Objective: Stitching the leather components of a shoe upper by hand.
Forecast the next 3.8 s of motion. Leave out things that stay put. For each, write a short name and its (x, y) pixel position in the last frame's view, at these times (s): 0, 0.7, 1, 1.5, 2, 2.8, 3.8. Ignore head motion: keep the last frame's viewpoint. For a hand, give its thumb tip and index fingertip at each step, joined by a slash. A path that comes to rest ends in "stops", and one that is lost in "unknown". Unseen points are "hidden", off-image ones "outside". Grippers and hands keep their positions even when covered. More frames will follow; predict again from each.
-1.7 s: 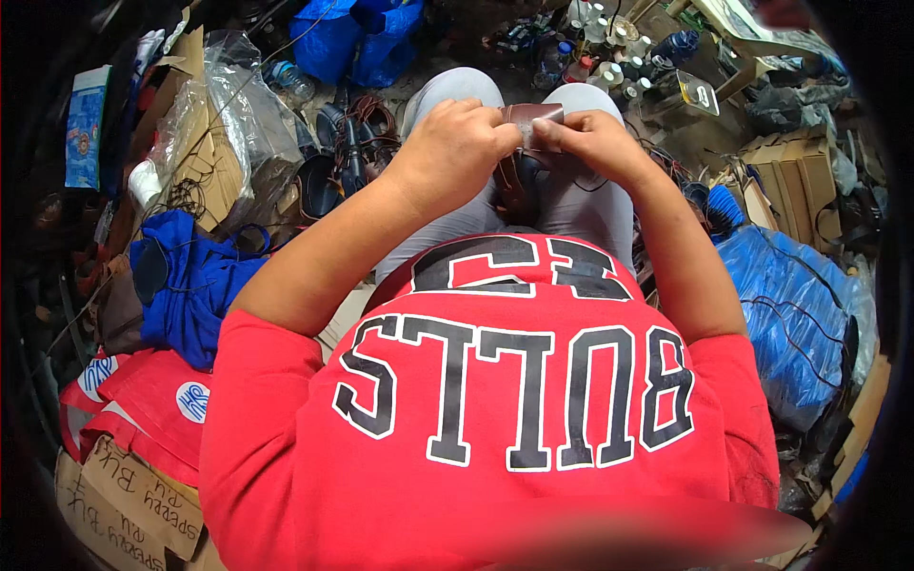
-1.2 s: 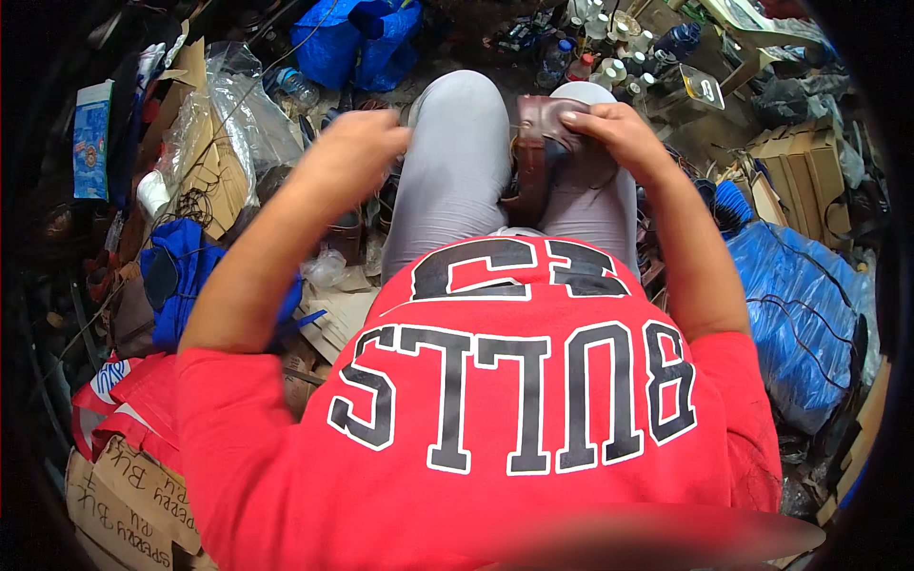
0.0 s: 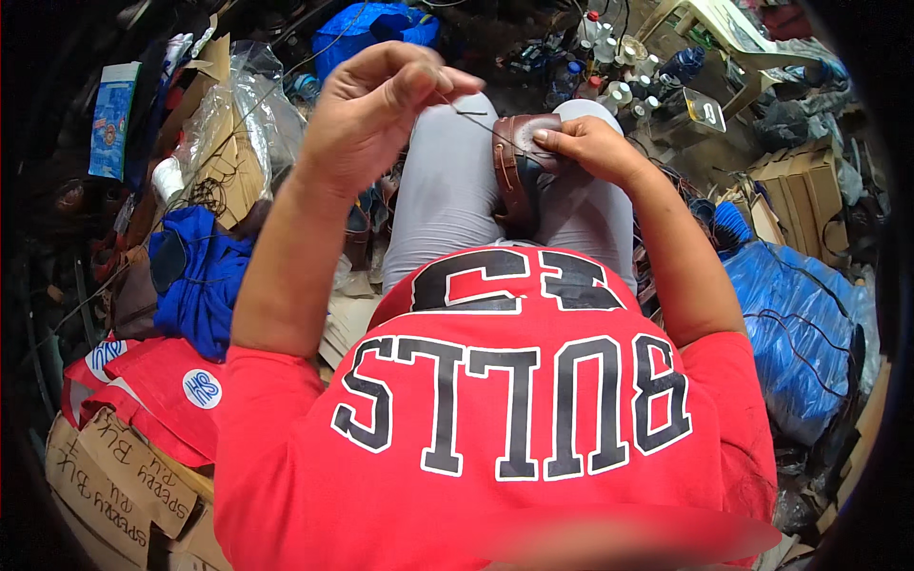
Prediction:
brown leather shoe upper: (523, 160) (518, 161) (547, 161) (546, 163) (536, 163) stops
dark stitching thread with needles: (488, 128) (463, 138) (610, 147) (621, 162) (453, 137) stops
left hand: (429, 85)/(440, 88) (410, 114)/(412, 105) (510, 117)/(530, 137) (524, 122)/(558, 132) (512, 115)/(552, 130) (528, 124)/(552, 138) (530, 126)/(555, 140)
right hand: (536, 136)/(548, 158) (597, 185)/(597, 150) (642, 139)/(645, 135) (784, 154)/(783, 146) (570, 158)/(556, 148) (558, 167)/(542, 157) (571, 162)/(562, 156)

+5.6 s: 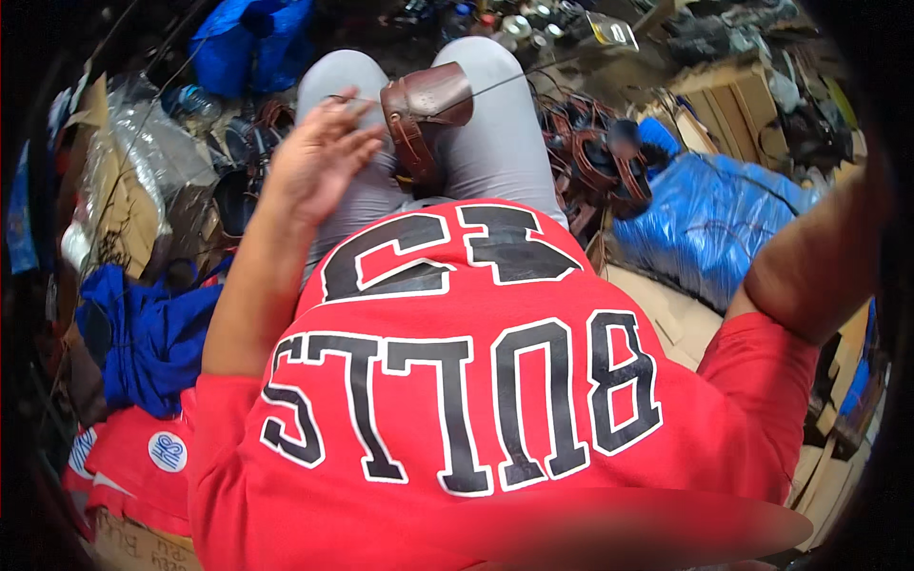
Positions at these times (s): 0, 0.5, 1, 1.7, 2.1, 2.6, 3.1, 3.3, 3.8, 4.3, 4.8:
brown leather shoe upper: (423, 114) (423, 114) (423, 114) (419, 117) (456, 124) (462, 120) (460, 121) (460, 120) (461, 126) (451, 123) (453, 124)
dark stitching thread with needles: (503, 81) (502, 109) (509, 119) (475, 146) (475, 146) (511, 100) (455, 97) (448, 97) (434, 118) (425, 119) (435, 127)
left hand: (335, 97)/(362, 89) (237, 86)/(238, 116) unknown

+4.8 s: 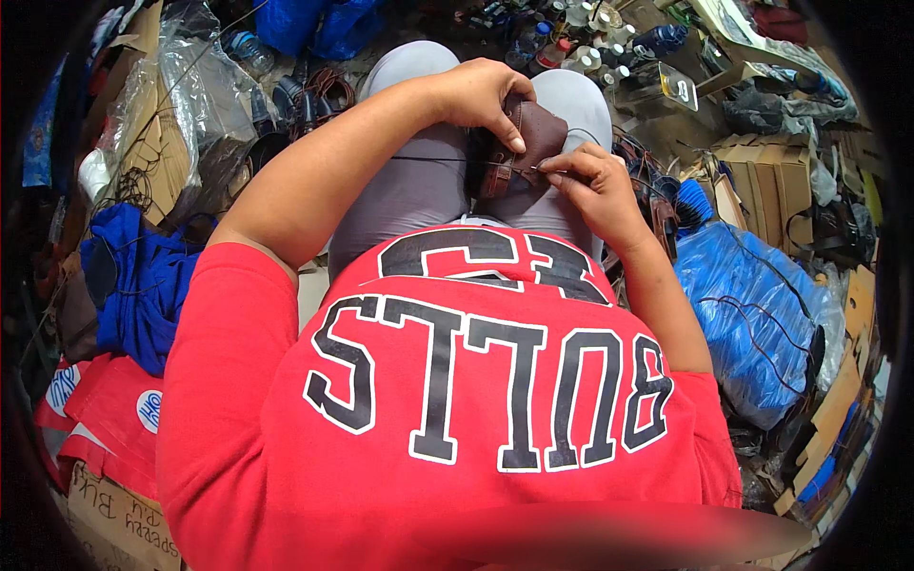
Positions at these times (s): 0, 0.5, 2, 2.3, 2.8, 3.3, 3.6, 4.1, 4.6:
brown leather shoe upper: (520, 150) (521, 129) (510, 130) (508, 134) (506, 141) (491, 146) stops
dark stitching thread with needles: (528, 170) (549, 135) (523, 154) (517, 159) (506, 156) (469, 171) (467, 178) (443, 177) (475, 157)
left hand: (510, 148)/(525, 103) (513, 119)/(520, 66) (508, 144)/(514, 129) (511, 148)/(523, 136) (501, 147)/(516, 134) (420, 129)/(432, 103) (412, 116)/(419, 89) (408, 128)/(411, 104) (442, 150)/(454, 137)
right hand: (556, 179)/(547, 168) (593, 150)/(589, 143) (547, 169)/(538, 154) (542, 164)/(536, 154) (543, 161)/(529, 150) (541, 163)/(531, 149) (535, 184)/(518, 160) (524, 182)/(501, 157) (550, 167)/(507, 148)

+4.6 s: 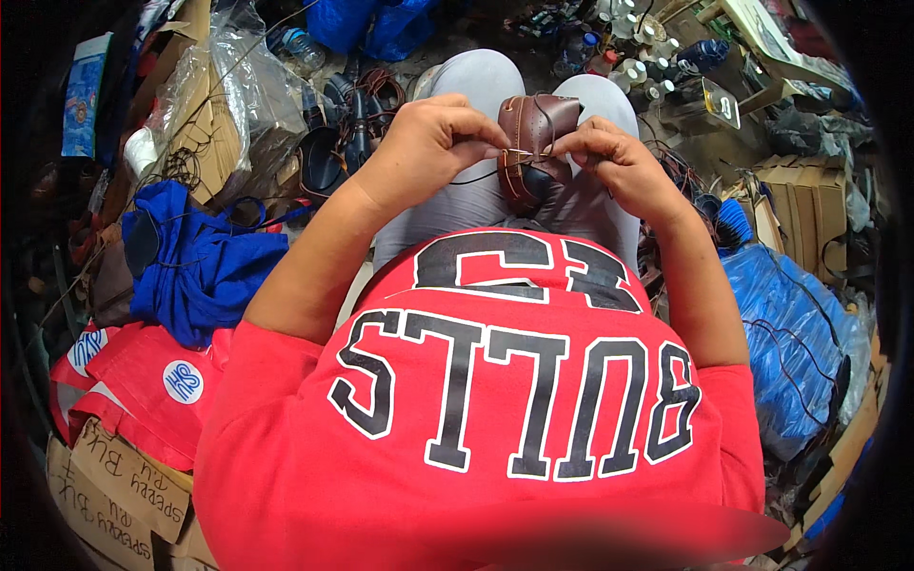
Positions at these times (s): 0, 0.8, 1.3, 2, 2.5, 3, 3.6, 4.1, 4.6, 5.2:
dark stitching thread with needles: (526, 156) (538, 154) (520, 156) (527, 155) (522, 159) (518, 151) (532, 142) (543, 119) (533, 114) (535, 131)
left hand: (492, 151)/(504, 139) (507, 159)/(525, 156) (474, 161)/(502, 150) (482, 150)/(512, 142) (477, 161)/(491, 149) (495, 155)/(500, 141) (508, 141)/(506, 133) (501, 131)/(517, 129) (498, 134)/(510, 130) (419, 89)/(422, 92)
right hand: (596, 175)/(554, 154) (585, 175)/(547, 158) (584, 177)/(542, 157) (561, 173)/(545, 152) (548, 181)/(538, 161) (537, 167)/(534, 150) (560, 151)/(566, 150) (581, 154)/(560, 144) (568, 157)/(553, 145) (769, 157)/(762, 150)

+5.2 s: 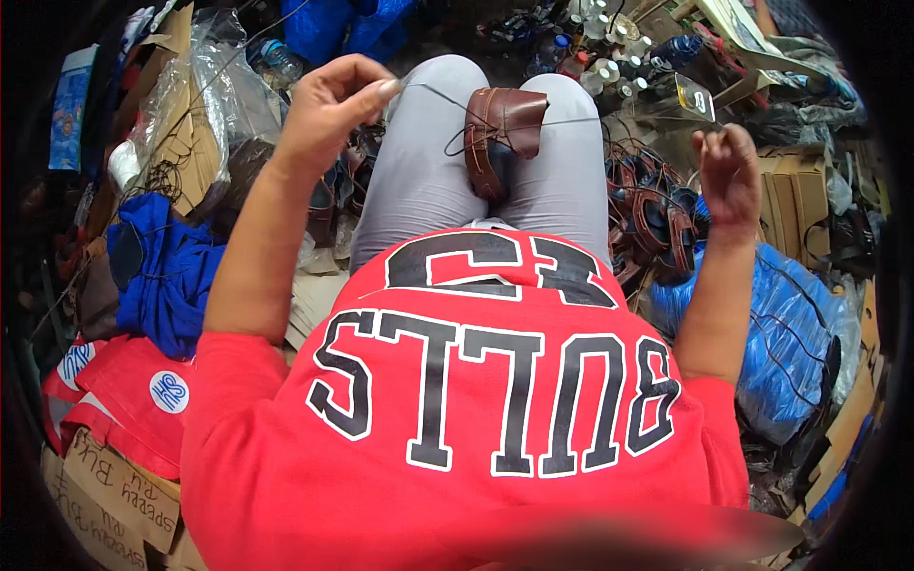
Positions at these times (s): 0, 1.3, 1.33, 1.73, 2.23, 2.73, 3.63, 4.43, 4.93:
brown leather shoe upper: (501, 136) (513, 142) (514, 142) (512, 134) (504, 134) (504, 134) (536, 154) stops
dark stitching thread with needles: (500, 131) (522, 136) (524, 135) (570, 167) (528, 133) (517, 135) (579, 175) (545, 163) (543, 161)
left hand: (387, 96)/(390, 98) (495, 94)/(516, 115) (496, 95)/(517, 116) (483, 71)/(518, 93) (342, 122)/(317, 119) (352, 111)/(356, 76) (521, 150)/(532, 103) stops
right hand: (739, 143)/(732, 137) (531, 110)/(528, 100) (536, 110)/(534, 101) (646, 169)/(620, 162) (677, 177)/(688, 184) (661, 165)/(663, 152) (616, 155)/(608, 138) (574, 173)/(567, 163) (564, 172)/(556, 162)

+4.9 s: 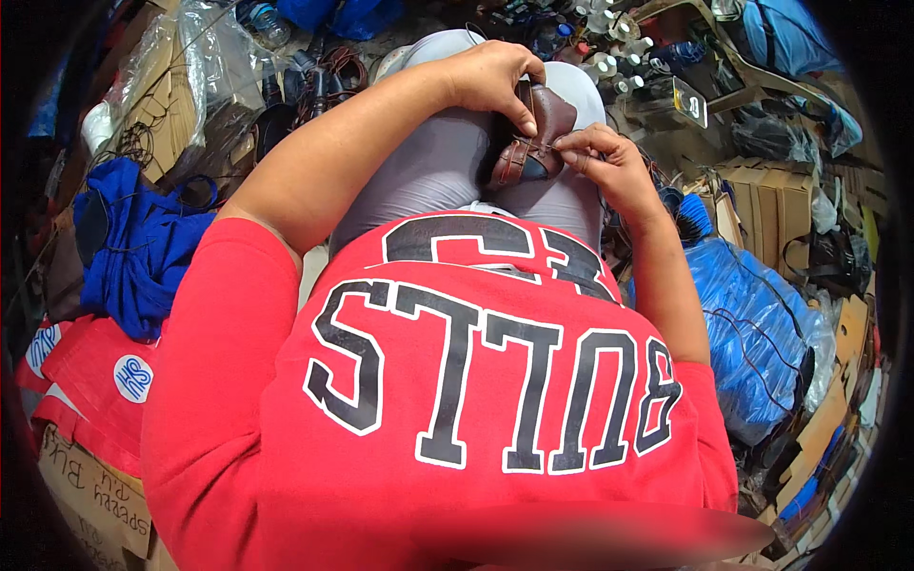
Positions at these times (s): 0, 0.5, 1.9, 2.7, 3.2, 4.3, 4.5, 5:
brown leather shoe upper: (533, 131) (523, 133) (523, 133) (523, 133) (516, 141) (515, 124) stops
dark stitching thread with needles: (543, 146) (525, 145) (522, 144) (510, 139) (517, 145) (515, 132) stops
left hand: (522, 128)/(538, 82) (443, 72)/(478, 60) (492, 141)/(504, 139) (457, 134)/(490, 130) (484, 128)/(505, 127) (502, 135)/(500, 122) (505, 130)/(503, 120) (468, 126)/(460, 114)
right hand: (562, 160)/(555, 148) (555, 174)/(546, 154) (565, 164)/(537, 147) (559, 163)/(532, 145) (559, 160)/(531, 141) (525, 138)/(528, 132) (532, 137)/(537, 136) (558, 148)/(570, 149)

